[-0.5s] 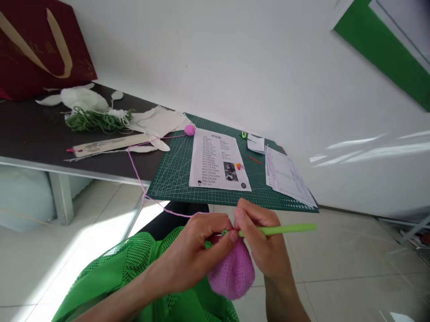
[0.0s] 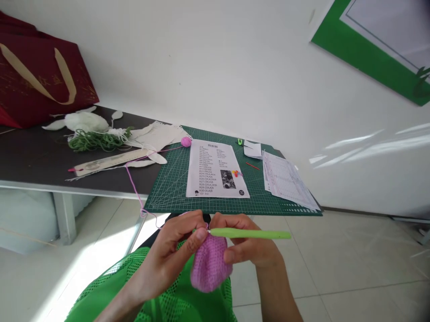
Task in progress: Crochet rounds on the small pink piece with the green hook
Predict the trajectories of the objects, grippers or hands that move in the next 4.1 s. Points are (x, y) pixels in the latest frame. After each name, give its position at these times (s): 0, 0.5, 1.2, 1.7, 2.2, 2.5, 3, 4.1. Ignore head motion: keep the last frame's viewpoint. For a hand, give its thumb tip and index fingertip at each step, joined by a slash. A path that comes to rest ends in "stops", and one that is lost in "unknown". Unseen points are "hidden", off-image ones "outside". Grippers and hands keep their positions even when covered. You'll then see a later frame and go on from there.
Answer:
small pink crocheted piece: (210, 264) (215, 262) (214, 242) (214, 246) (211, 253) (204, 257) (194, 258) (198, 275)
green crochet hook: (247, 233) (246, 246) (253, 265) (251, 271) (247, 276) (221, 221) (217, 210) (234, 229)
left hand: (207, 225)/(192, 255) (199, 229)/(192, 253) (204, 258)/(206, 269) (195, 268)/(203, 272) (182, 266)/(192, 273) (182, 232)/(184, 256) (187, 219)/(190, 236) (198, 226)/(186, 256)
right hand: (222, 265)/(223, 247) (231, 256)/(235, 254) (187, 307)/(206, 215) (203, 295)/(210, 219) (217, 280)/(211, 230) (233, 266)/(210, 226) unknown

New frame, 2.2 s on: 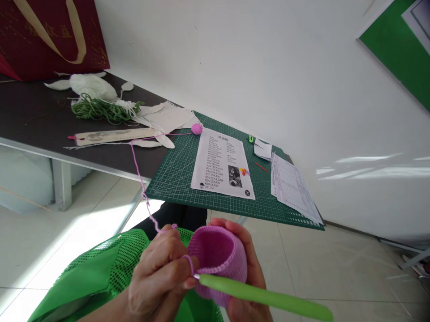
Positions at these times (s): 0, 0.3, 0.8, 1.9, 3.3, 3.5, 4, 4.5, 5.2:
small pink crocheted piece: (218, 259) (209, 262) (198, 261) (201, 281) (194, 289) (192, 287) (200, 282) (207, 272) (207, 274)
green crochet hook: (261, 296) (234, 225) (229, 211) (245, 236) (250, 274) (249, 273) (246, 283) (243, 284) (249, 282)
left hand: (186, 271)/(194, 278) (189, 230)/(187, 257) (196, 216)/(194, 233) (205, 224)/(188, 255) (206, 237)/(189, 275) (205, 234)/(193, 269) (219, 262)/(205, 270) (212, 266)/(215, 215) (214, 260)/(209, 201)
right hand: (227, 296)/(217, 230) (242, 279)/(214, 223) unknown

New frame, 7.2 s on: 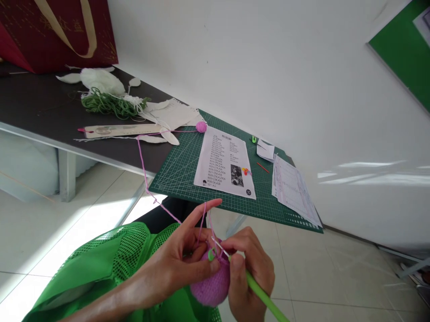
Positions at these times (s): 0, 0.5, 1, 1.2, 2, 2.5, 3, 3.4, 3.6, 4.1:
small pink crocheted piece: (211, 280) (218, 291) outside outside outside outside (223, 320) (214, 306) (213, 302) (208, 286)
green crochet hook: (255, 286) (273, 314) outside outside outside (322, 321) (258, 175) (255, 180) stops
left hand: (228, 257)/(219, 201) (232, 273)/(226, 208) (234, 282)/(236, 221) (235, 270)/(238, 225) outside/(233, 227) outside/(239, 226) (246, 299)/(226, 214) (234, 281)/(218, 208) (228, 274)/(223, 210) (216, 265)/(217, 207)
right hand: (232, 252)/(220, 256) (244, 260)/(227, 278) (261, 278)/(240, 305) (268, 285)/(242, 310) outside (315, 287)/outside (253, 176)/(257, 175) (251, 191)/(250, 194) (217, 269)/(225, 272) (212, 242)/(218, 246)

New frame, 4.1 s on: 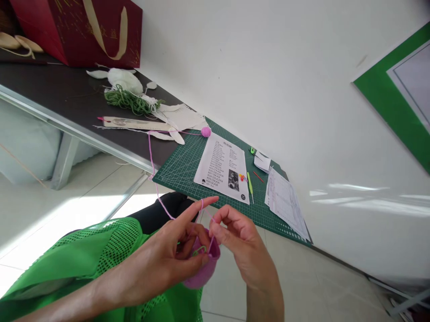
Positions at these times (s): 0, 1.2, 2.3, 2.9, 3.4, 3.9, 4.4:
small pink crocheted piece: (201, 267) (196, 279) (201, 279) (198, 284) (198, 286) (201, 284) (200, 281)
left hand: (210, 251)/(215, 201) (208, 251)/(215, 200) (214, 256)/(220, 208) (207, 259)/(213, 207) (207, 263)/(214, 205) (202, 262)/(216, 201) (198, 251)/(214, 201)
right hand: (210, 225)/(214, 233) (272, 206)/(269, 202) (209, 270)/(213, 269) (210, 278)/(209, 270) (252, 237)/(247, 248) (316, 231)/(323, 233) (290, 229)/(288, 224)

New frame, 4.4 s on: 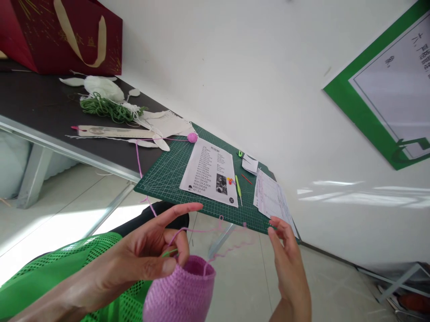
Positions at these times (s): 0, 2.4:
small pink crocheted piece: (180, 293) (266, 286)
left hand: (178, 261)/(198, 207) (155, 205)/(169, 188)
right hand: (275, 229)/(274, 224) (287, 278)/(280, 285)

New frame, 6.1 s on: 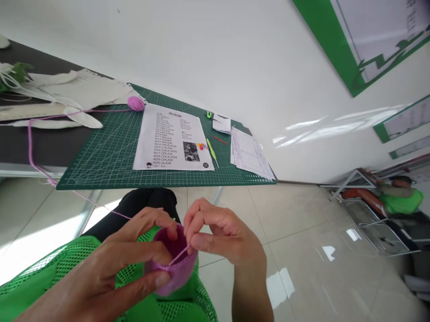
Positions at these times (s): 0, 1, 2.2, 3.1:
small pink crocheted piece: (172, 262) (153, 294) (158, 285) (158, 300)
left hand: (172, 271)/(169, 288) outside (138, 289)/(143, 290) (162, 303)/(141, 315)

